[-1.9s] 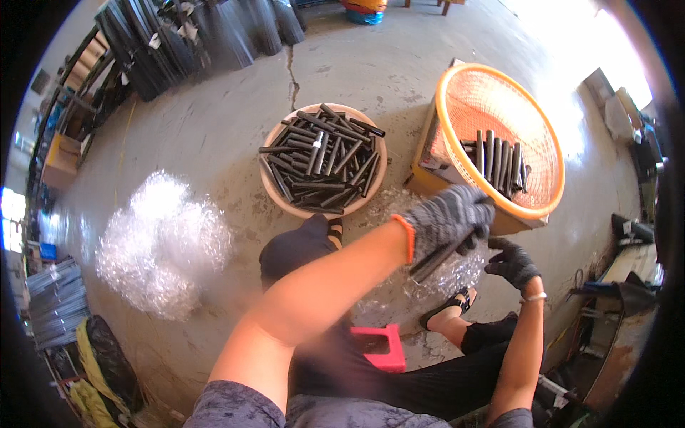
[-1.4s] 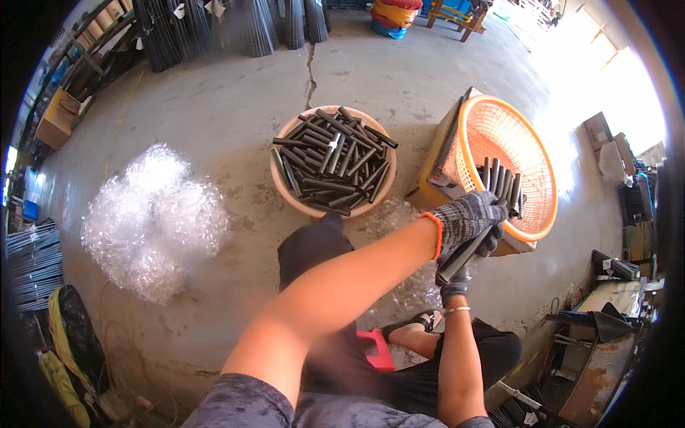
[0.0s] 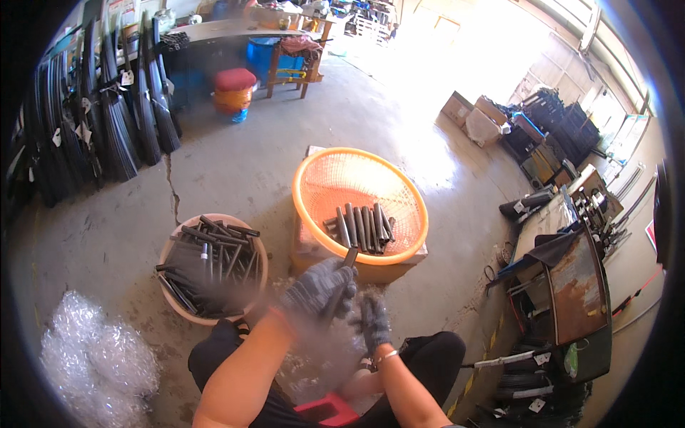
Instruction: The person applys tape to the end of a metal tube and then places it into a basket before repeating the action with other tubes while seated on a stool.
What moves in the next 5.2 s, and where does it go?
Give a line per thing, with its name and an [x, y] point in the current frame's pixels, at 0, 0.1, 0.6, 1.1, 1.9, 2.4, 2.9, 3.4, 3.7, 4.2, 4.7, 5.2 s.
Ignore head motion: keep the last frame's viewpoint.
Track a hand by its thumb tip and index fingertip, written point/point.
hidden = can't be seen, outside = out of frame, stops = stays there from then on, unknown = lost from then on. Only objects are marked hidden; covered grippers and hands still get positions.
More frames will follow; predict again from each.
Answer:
black metal tube: [338, 288] [341, 287] [336, 282] [345, 282] [349, 283] [350, 280] [357, 273] [356, 273] [350, 268] [358, 270] [350, 265] [355, 262]
left hand: [351, 269]/[355, 275] [352, 272]/[357, 278] [346, 268]/[352, 273] [355, 269]/[360, 274] [361, 270]/[363, 276] [357, 266]/[365, 274] [362, 272]/[366, 277] [362, 272]/[364, 278] [353, 266]/[359, 273] [363, 269]/[369, 278] [352, 269]/[357, 275] [355, 268]/[358, 274]
right hand: [358, 307]/[359, 304] [363, 280]/[359, 271] [357, 296]/[354, 291] [349, 318]/[352, 314] [358, 282]/[350, 273] [359, 284]/[358, 272] [356, 308]/[360, 301] [344, 329]/[344, 328] [358, 276]/[347, 268] [359, 280]/[351, 271] [350, 307]/[347, 301] [343, 335]/[347, 326]

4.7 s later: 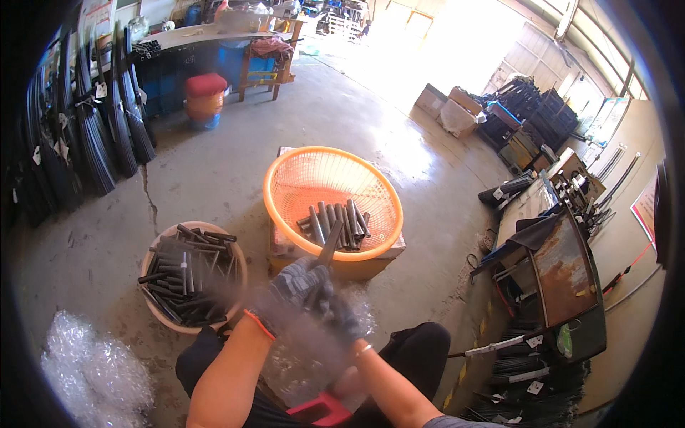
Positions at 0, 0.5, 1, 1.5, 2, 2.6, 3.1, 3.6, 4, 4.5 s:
black metal tube: [322, 263] [326, 261] [321, 262] [326, 255] [336, 256] [329, 253] [324, 253] [338, 258] [333, 250] [328, 245]
left hand: [324, 268]/[331, 273] [326, 266]/[331, 273] [319, 270]/[324, 274] [323, 264]/[330, 269] [335, 266]/[343, 273] [332, 266]/[340, 269] [326, 271]/[329, 271] [337, 278]/[339, 276] [334, 267]/[338, 268] [327, 268]/[330, 269]
right hand: [331, 306]/[328, 300] [328, 334]/[331, 325] [321, 317]/[324, 315] [318, 291]/[316, 285] [347, 268]/[333, 265] [339, 272]/[330, 262] [330, 311]/[328, 306] [335, 317]/[336, 317] [335, 273]/[324, 267] [335, 294]/[332, 290]

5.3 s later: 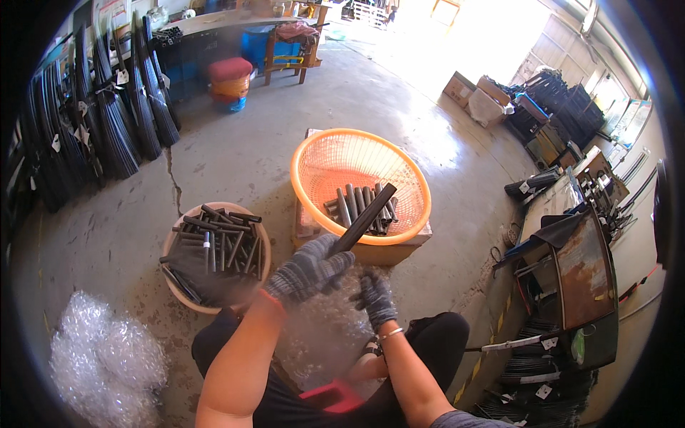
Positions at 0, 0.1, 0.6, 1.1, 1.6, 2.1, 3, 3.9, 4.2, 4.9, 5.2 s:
black metal tube: [354, 231] [360, 236] [289, 206] [274, 189] [277, 181] [314, 190] [301, 192] [353, 283] [344, 309] [251, 264] hidden
left hand: [353, 256]/[347, 259] [359, 259]/[354, 263] [320, 224]/[326, 221] [301, 207]/[305, 206] [307, 209]/[309, 203] [323, 229]/[322, 217] [322, 225]/[320, 218] [328, 277]/[328, 275] [332, 261]/[331, 252] [342, 280]/[343, 272] [339, 278]/[340, 272]
right hand: [359, 280]/[361, 272] [378, 266]/[372, 249] [345, 275]/[343, 281] [348, 270]/[351, 257] [352, 320]/[357, 319] [318, 260]/[312, 259] [337, 260]/[328, 257] [376, 272]/[370, 274] [342, 303]/[337, 309] [257, 263]/[256, 274] [266, 304]/[272, 307]

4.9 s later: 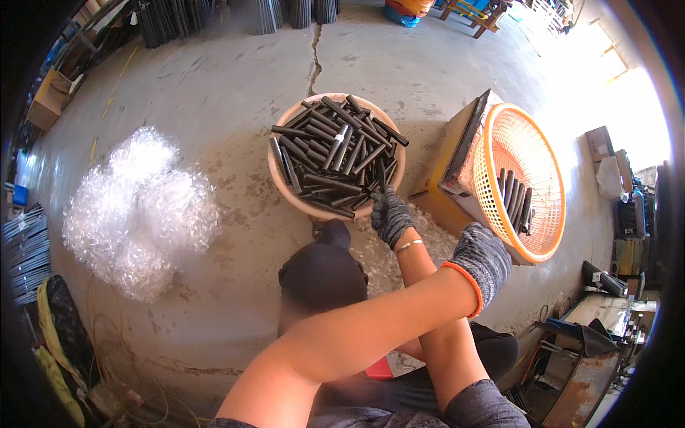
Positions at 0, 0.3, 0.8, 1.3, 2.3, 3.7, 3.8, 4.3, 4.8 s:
black metal tube: hidden hidden hidden hidden [501, 260] [500, 227] [491, 226] [490, 248] [496, 261]
left hand: [486, 271]/[488, 262] [488, 268]/[489, 261] [487, 241]/[486, 236] [476, 255]/[477, 243] [504, 273]/[509, 252] [531, 213]/[522, 210] [524, 214]/[516, 210] [528, 237]/[518, 229] [535, 229]/[529, 236]
right hand: [389, 187]/[382, 197] [371, 231]/[373, 236] [494, 286]/[494, 275] [539, 242]/[545, 230] [513, 269]/[515, 256] [453, 294]/[452, 294] [457, 293]/[457, 290] [504, 244]/[500, 239] [424, 293]/[425, 289]

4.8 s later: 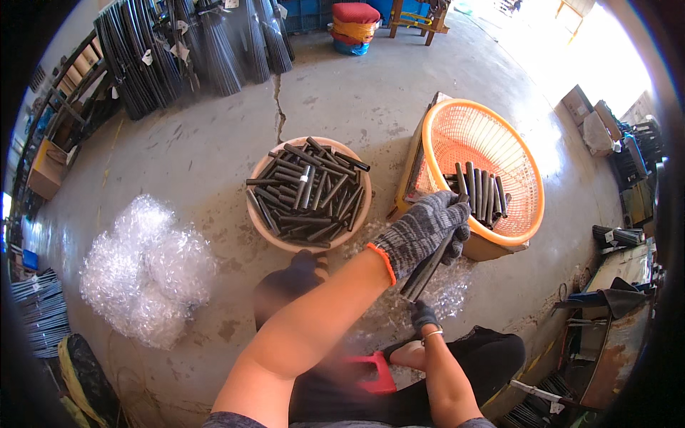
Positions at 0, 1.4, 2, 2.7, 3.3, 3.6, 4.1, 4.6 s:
black metal tube: [437, 251] [459, 258] [448, 245] [454, 247] [454, 249] [454, 244] [465, 232] [457, 231]
left hand: [469, 207]/[468, 216] [476, 229]/[471, 239] [482, 219]/[479, 226] [478, 225]/[477, 235] [477, 230]/[472, 240] [472, 223]/[470, 234] stops
right hand: [413, 303]/[416, 299] [415, 291]/[416, 287] [432, 282]/[439, 276] [412, 281]/[423, 274] [427, 274]/[430, 266] [448, 248]/[448, 234] [435, 272]/[439, 268] [421, 267]/[433, 258]

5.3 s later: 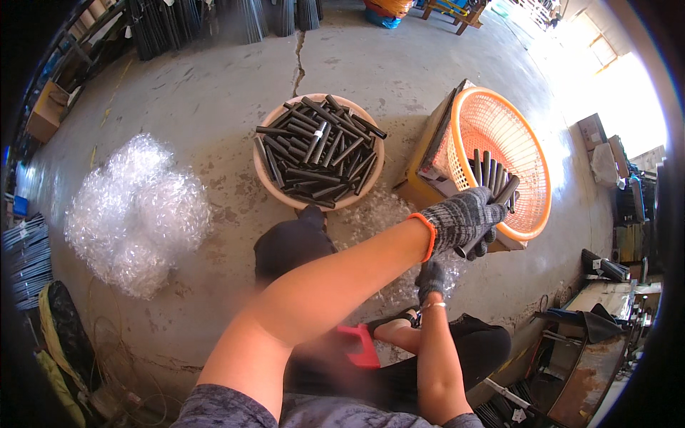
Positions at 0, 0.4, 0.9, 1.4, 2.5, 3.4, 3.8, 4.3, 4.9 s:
black metal tube: [489, 216] [495, 213] [499, 210] [504, 205] [498, 202] [504, 189] [492, 198] [501, 195] [503, 190]
left hand: [504, 209]/[498, 220] [504, 204]/[494, 214] [506, 206]/[498, 215] [513, 208]/[505, 219] [509, 205]/[499, 211] [512, 195]/[503, 205] [502, 201]/[489, 211] [507, 201]/[499, 211] [507, 205]/[499, 209]
right hand: [439, 254]/[458, 248] [467, 229]/[479, 215] [456, 241]/[458, 235] [434, 261]/[438, 260] [443, 239]/[451, 230] [442, 255]/[442, 252] [430, 244]/[433, 232] [486, 217]/[478, 202] [468, 227]/[466, 218]

